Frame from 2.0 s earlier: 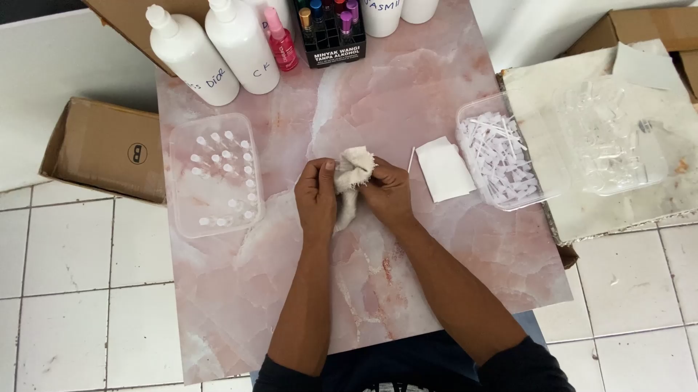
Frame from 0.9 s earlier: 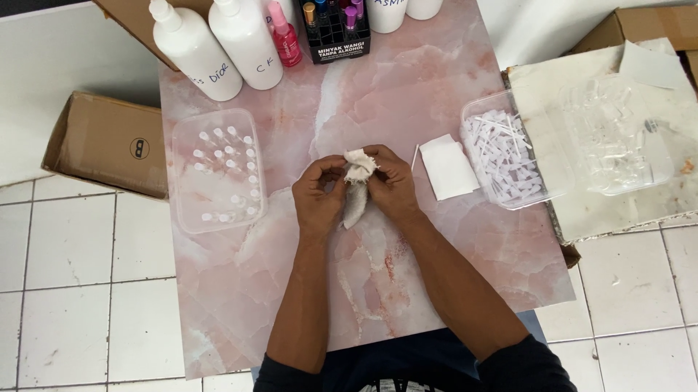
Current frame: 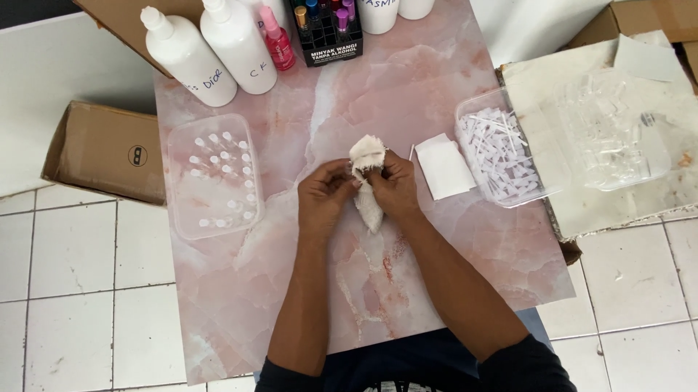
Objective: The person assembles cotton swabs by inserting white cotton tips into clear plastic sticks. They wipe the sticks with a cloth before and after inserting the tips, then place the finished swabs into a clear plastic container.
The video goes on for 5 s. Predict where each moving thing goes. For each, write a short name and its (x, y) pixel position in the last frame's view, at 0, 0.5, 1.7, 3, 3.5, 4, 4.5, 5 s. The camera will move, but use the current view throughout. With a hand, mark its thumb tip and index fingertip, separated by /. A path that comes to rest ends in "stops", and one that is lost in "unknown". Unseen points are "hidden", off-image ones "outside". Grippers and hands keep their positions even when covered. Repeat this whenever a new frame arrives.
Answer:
off-white cloth: (368, 177) (353, 183) (358, 191) (340, 197) (352, 209) (361, 212) stops
small clear vial: (349, 174) (340, 170) hidden (314, 156) (342, 165) (330, 171) (319, 166) (332, 168)
white cotton swab: (411, 154) (411, 154) (411, 154) (411, 154) (411, 154) (411, 154) (398, 161) (384, 169)
left hand: (363, 180)/(352, 163) (352, 173)/(338, 156) (352, 177)/(354, 169) (307, 162)/(307, 150) (339, 167)/(342, 157) (334, 171)/(334, 159) (315, 168)/(319, 157) (330, 167)/(333, 154)
right hand: (361, 159)/(357, 169) (348, 166)/(348, 175) (356, 168)/(352, 162) (346, 169)/(341, 165) (356, 176)/(347, 169) (377, 167)/(382, 167) (382, 176)/(382, 174) (403, 166)/(398, 164)

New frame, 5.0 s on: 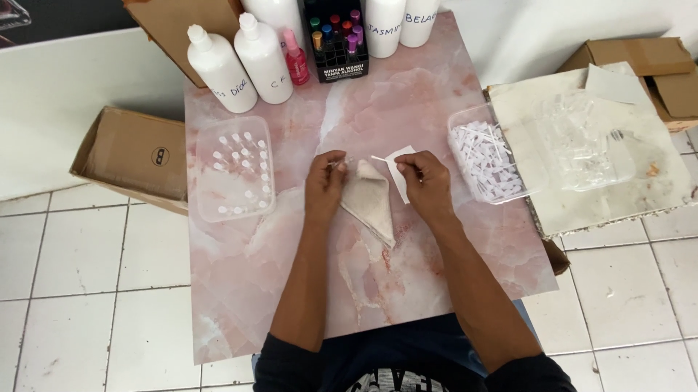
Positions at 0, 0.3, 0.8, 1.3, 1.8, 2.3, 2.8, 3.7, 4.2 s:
white cotton swab: (385, 160) (358, 159) (350, 160) (344, 156) (351, 149) (349, 153) (349, 150) (346, 152) (353, 156)
right hand: (401, 164)/(397, 162) (375, 158)/(368, 159) (361, 159)/(360, 158) (362, 158)/(352, 155) (364, 149)/(360, 149) (361, 151)/(356, 156) (368, 144)/(361, 154) (364, 145)/(357, 154) (357, 148)/(356, 156)

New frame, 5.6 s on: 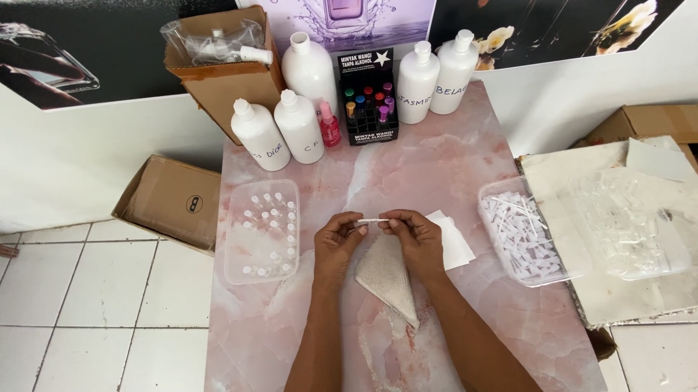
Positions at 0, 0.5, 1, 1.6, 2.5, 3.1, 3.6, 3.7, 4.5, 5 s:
right hand: (393, 219)/(387, 213) (380, 229)/(378, 228) (382, 226)/(377, 226) (386, 221)/(379, 221) (386, 223)/(382, 222) (380, 225)/(375, 230) (391, 222)/(383, 226) (393, 220)/(385, 224) (389, 220)/(383, 223) (387, 220)/(380, 224)

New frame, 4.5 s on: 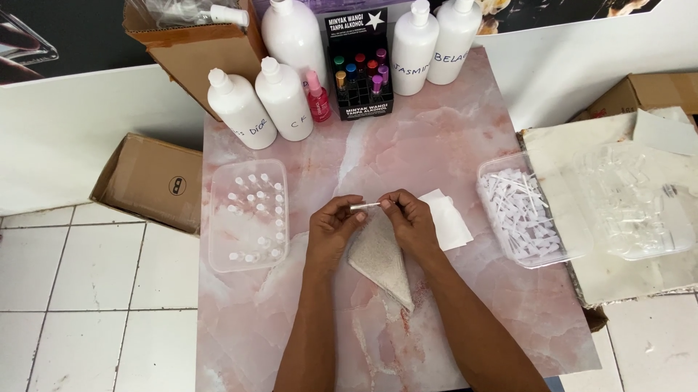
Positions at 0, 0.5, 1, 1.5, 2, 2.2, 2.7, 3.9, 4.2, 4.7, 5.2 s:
small clear vial: (358, 207) (362, 208) (355, 203) (355, 201) (359, 203) (360, 204) (360, 216) (367, 220) (360, 223) (364, 221) (368, 222)
white cotton swab: (371, 205) (374, 207) (369, 203) (368, 202) (372, 208) (372, 209) (370, 219) (377, 225) (374, 227) (374, 224) (382, 227)
left hand: (366, 214)/(362, 198) (350, 202)/(361, 199) (361, 208)/(356, 194) (361, 206)/(354, 192) (359, 210)/(347, 194) (363, 212)/(352, 196) (369, 224)/(358, 205) (370, 225)/(362, 210) (368, 225)/(349, 202) (367, 227)/(355, 207) (375, 225)/(363, 211)
right hand: (385, 201)/(378, 205) (383, 201)/(376, 205) (382, 200)/(374, 204) (381, 204)/(378, 199) (383, 209)/(380, 207) (384, 211)/(379, 210) (382, 221)/(376, 221) (387, 226)/(381, 226) (390, 224)/(383, 227) stops

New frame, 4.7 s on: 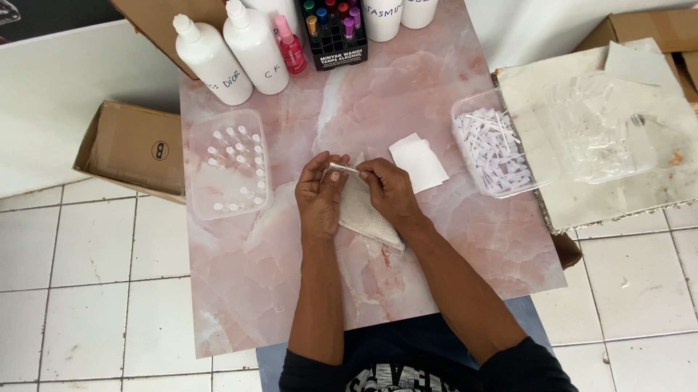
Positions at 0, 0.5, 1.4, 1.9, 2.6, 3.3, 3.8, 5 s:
small clear vial: (338, 167) (343, 168) (349, 166) (344, 160) (358, 161) (348, 173) (350, 163) (346, 161)
white cotton swab: (348, 169) (356, 171) (359, 167) (359, 161) (368, 161) (358, 170) (362, 163) (362, 160)
left hand: (341, 172)/(328, 153) (349, 170)/(337, 157) (336, 157)/(339, 144) (334, 157)/(340, 153) (356, 165)/(362, 155) (324, 157)/(355, 166) (340, 159)/(350, 156) (333, 157)/(345, 155)
right hand: (364, 170)/(356, 173) (365, 167)/(359, 169) (366, 164)/(360, 168) (374, 160)/(367, 162) (371, 161)/(365, 163) (366, 165)/(360, 169) (371, 159)/(363, 162) (374, 157)/(368, 160)

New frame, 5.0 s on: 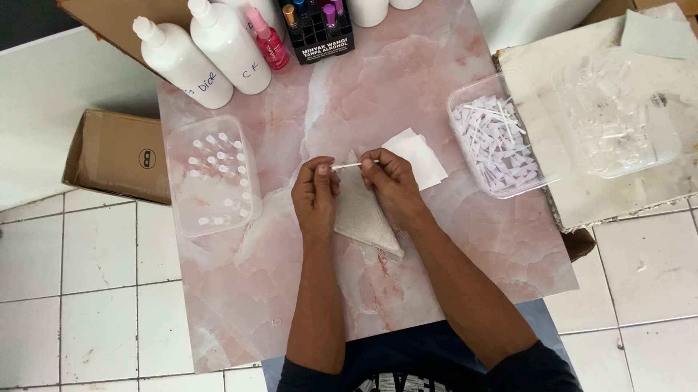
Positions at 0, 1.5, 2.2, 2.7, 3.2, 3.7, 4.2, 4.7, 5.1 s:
white cotton swab: (351, 164) (355, 167) (357, 166) (359, 164) (360, 163) (354, 167) (366, 154) (370, 152) (352, 163)
left hand: (319, 164)/(332, 160) (337, 165)/(342, 164) (334, 170)/(342, 160) (359, 175)/(350, 163) (351, 174)/(348, 159) (348, 174)/(344, 161) (342, 171)/(341, 155) (335, 171)/(339, 155) (343, 173)/(324, 147)
right hand: (364, 160)/(357, 164) (361, 159)/(358, 166) (361, 158)/(355, 168) (364, 155)/(358, 149) (365, 157)/(368, 153) (354, 164)/(359, 160) (381, 148)/(383, 146) (387, 146)/(389, 144) (360, 157)/(364, 150)

